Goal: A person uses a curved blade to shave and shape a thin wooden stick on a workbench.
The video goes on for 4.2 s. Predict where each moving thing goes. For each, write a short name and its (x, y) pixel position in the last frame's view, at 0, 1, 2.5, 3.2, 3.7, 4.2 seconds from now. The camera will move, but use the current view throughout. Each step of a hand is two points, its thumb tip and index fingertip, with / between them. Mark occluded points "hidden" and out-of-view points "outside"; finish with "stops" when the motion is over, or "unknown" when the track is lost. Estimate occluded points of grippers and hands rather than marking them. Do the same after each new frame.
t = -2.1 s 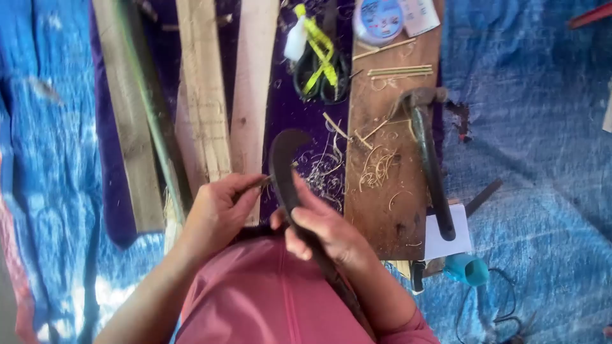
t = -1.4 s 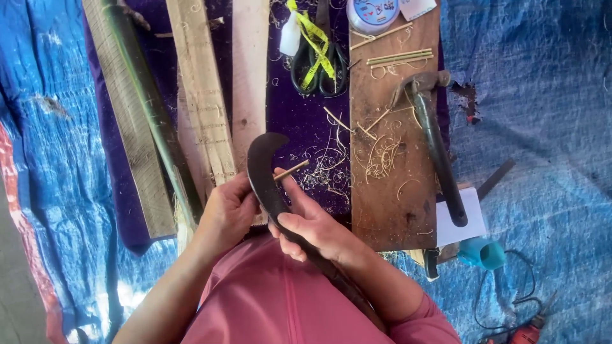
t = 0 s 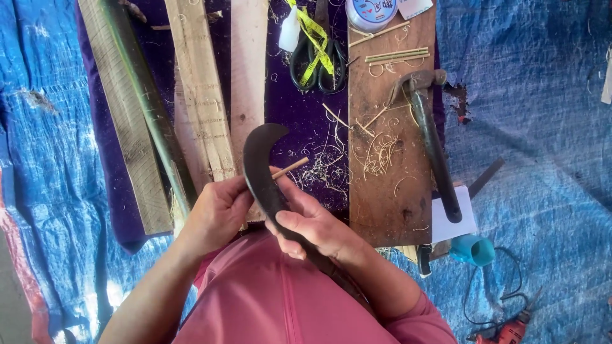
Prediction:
dark curved billhook knife: (278, 212) (281, 209) (337, 188) (329, 191) (328, 190) (275, 207)
thin bamboo stick: (278, 175) (277, 169) (234, 187) (237, 186) (236, 183) (245, 183)
left hand: (258, 184)/(277, 186) (254, 184)/(270, 180) (209, 203)/(231, 206) (210, 198)/(233, 207) (210, 199)/(229, 214) (236, 195)/(252, 184)
right hand: (276, 217)/(264, 167) (280, 214)/(271, 163) (334, 185)/(330, 145) (326, 187)/(322, 146) (324, 183)/(322, 146) (275, 214)/(276, 160)

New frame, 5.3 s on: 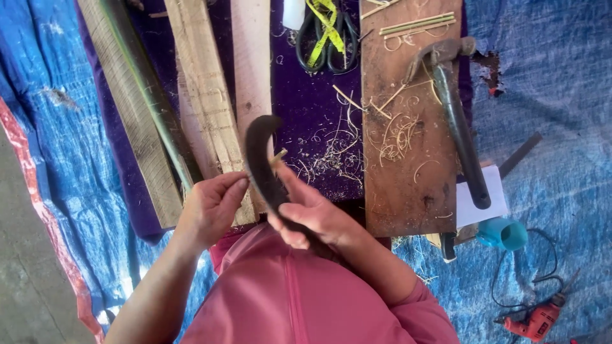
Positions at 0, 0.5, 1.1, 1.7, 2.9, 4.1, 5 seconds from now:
dark curved billhook knife: (277, 199) (314, 180) (274, 199) (272, 195) (276, 195) (360, 191) (286, 184)
thin bamboo stick: (272, 162) (242, 186) (274, 172) (251, 181) (245, 181) (308, 176) (264, 172)
left hand: (240, 185)/(257, 185) (222, 203)/(237, 197) (249, 192)/(262, 192) (237, 193)/(255, 187) (226, 194)/(252, 188) (306, 174)/(318, 171) (243, 182)/(259, 195)
right hand: (279, 208)/(267, 155) (312, 179)/(303, 140) (278, 208)/(256, 179) (276, 201)/(257, 168) (277, 203)/(267, 151) (362, 183)/(351, 144) (286, 190)/(275, 159)

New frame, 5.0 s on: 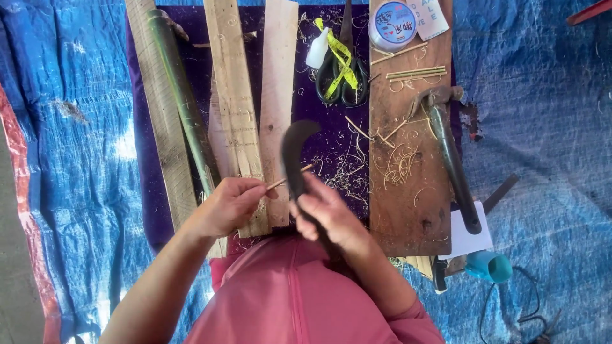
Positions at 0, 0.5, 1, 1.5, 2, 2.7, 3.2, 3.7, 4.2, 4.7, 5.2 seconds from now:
dark curved billhook knife: (300, 194) (280, 205) (273, 212) (269, 210) (278, 212) (291, 204) (280, 213) (277, 212) (278, 212) (264, 217) (268, 217)
thin bamboo stick: (281, 183) (285, 175) (281, 177) (279, 178) (283, 183) (268, 186) (284, 183) (282, 181) (282, 186) stops
left hand: (262, 190)/(274, 203) (262, 192)/(269, 196) (256, 194)/(267, 195) (257, 193)/(263, 199) (266, 194)/(277, 196) (253, 197)/(268, 202) (262, 196)/(270, 210) (256, 197)/(262, 212) (254, 201)/(262, 219) (253, 197)/(264, 211) (253, 201)/(260, 219)
right hand: (301, 199)/(291, 171) (279, 213)/(278, 164) (275, 221)/(271, 169) (272, 220)/(268, 171) (280, 224)/(274, 173) (291, 211)/(283, 167) (281, 224)/(274, 179) (279, 224)/(275, 173) (280, 226)/(270, 185) (269, 227)/(260, 180) (274, 228)/(262, 179)

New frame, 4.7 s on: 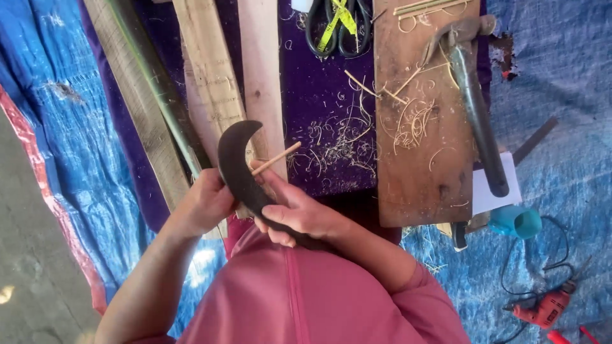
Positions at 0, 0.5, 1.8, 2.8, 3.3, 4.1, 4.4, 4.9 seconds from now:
dark curved billhook knife: (256, 201) (259, 201) (296, 182) (310, 178) (334, 175) (333, 173) (274, 193) (281, 193)
thin bamboo stick: (268, 163) (271, 165) (267, 169) (264, 172) (253, 175) (251, 170) (285, 159) (294, 162)
left hand: (241, 180)/(256, 194) (244, 184)/(253, 202) (251, 182)/(264, 175) (237, 192)/(257, 205) (231, 194)/(248, 210) (224, 192)/(240, 186) (255, 180)/(264, 199) (268, 183)/(271, 200)
right hand: (262, 212)/(248, 160) (266, 213)/(249, 160) (299, 192)/(286, 140) (309, 186)/(300, 135) (333, 174)/(321, 131) (331, 172)/(324, 134) (279, 206)/(266, 154) (288, 206)/(275, 152)

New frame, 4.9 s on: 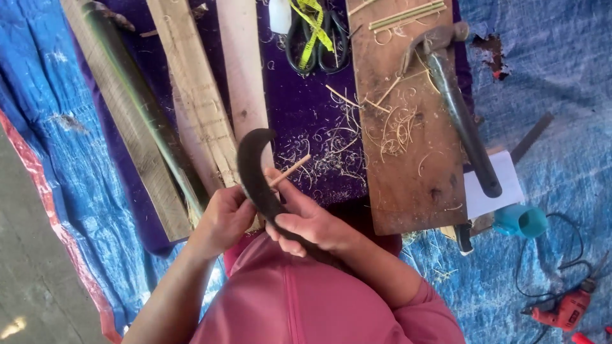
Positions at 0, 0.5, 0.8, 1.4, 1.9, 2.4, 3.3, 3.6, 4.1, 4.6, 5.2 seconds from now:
dark curved billhook knife: (270, 207) (285, 201) (318, 180) (318, 178) (307, 184) (266, 212) (288, 185) (271, 209) (320, 183) (261, 216) (285, 203)
thin bamboo stick: (283, 176) (254, 181) (246, 189) (244, 190) (243, 185) (271, 180) (245, 192) (266, 175) (237, 186) (273, 179) (250, 190)
left hand: (258, 198)/(262, 215) (235, 200)/(256, 199) (223, 208)/(243, 207) (220, 215)/(234, 204) (225, 206)/(232, 196) (248, 199)/(258, 210) (216, 209)/(239, 216) (240, 201)/(254, 194) (214, 210)/(225, 196) (249, 198)/(261, 210) (231, 204)/(244, 193)
right hand: (276, 220)/(262, 168) (285, 208)/(279, 156) (313, 184)/(304, 144) (315, 178)/(306, 142) (304, 186)/(295, 147) (269, 222)/(252, 176) (296, 195)/(287, 155) (276, 222)/(261, 169) (320, 186)/(317, 137) (268, 228)/(260, 172) (288, 207)/(277, 156)

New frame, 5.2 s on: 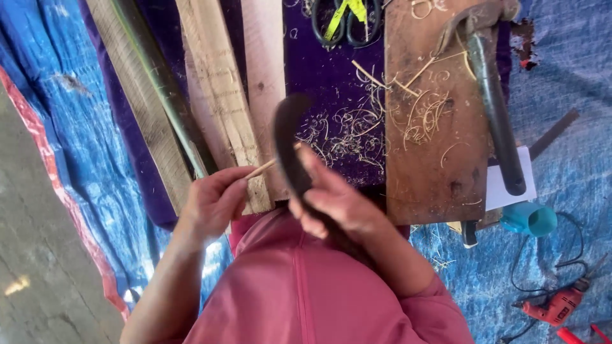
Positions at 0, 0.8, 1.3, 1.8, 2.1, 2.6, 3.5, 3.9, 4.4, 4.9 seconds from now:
dark curved billhook knife: (300, 185) (275, 194) (272, 192) (274, 190) (332, 168) (331, 166) (299, 185) (350, 164) (301, 179) (345, 173)
thin bamboo stick: (262, 169) (286, 157) (287, 156) (284, 156) (266, 157) (277, 169) (269, 166) (266, 161) (301, 151) (182, 95)
left hand: (242, 183)/(256, 172) (253, 179)/(264, 180) (249, 181)/(264, 181) (252, 187)/(256, 182) (247, 181)/(254, 171) (246, 188)/(264, 182) (253, 181)/(269, 181) (243, 185)/(259, 181) (274, 167)/(290, 168) (184, 113)/(194, 124)
right hand: (304, 191)/(296, 134) (280, 204)/(266, 153) (280, 203)/(267, 153) (281, 199)/(271, 151) (335, 170)/(327, 122) (332, 165)/(322, 125) (302, 194)/(290, 140) (350, 163)/(343, 118) (305, 185)/(290, 150) (341, 165)/(332, 123)

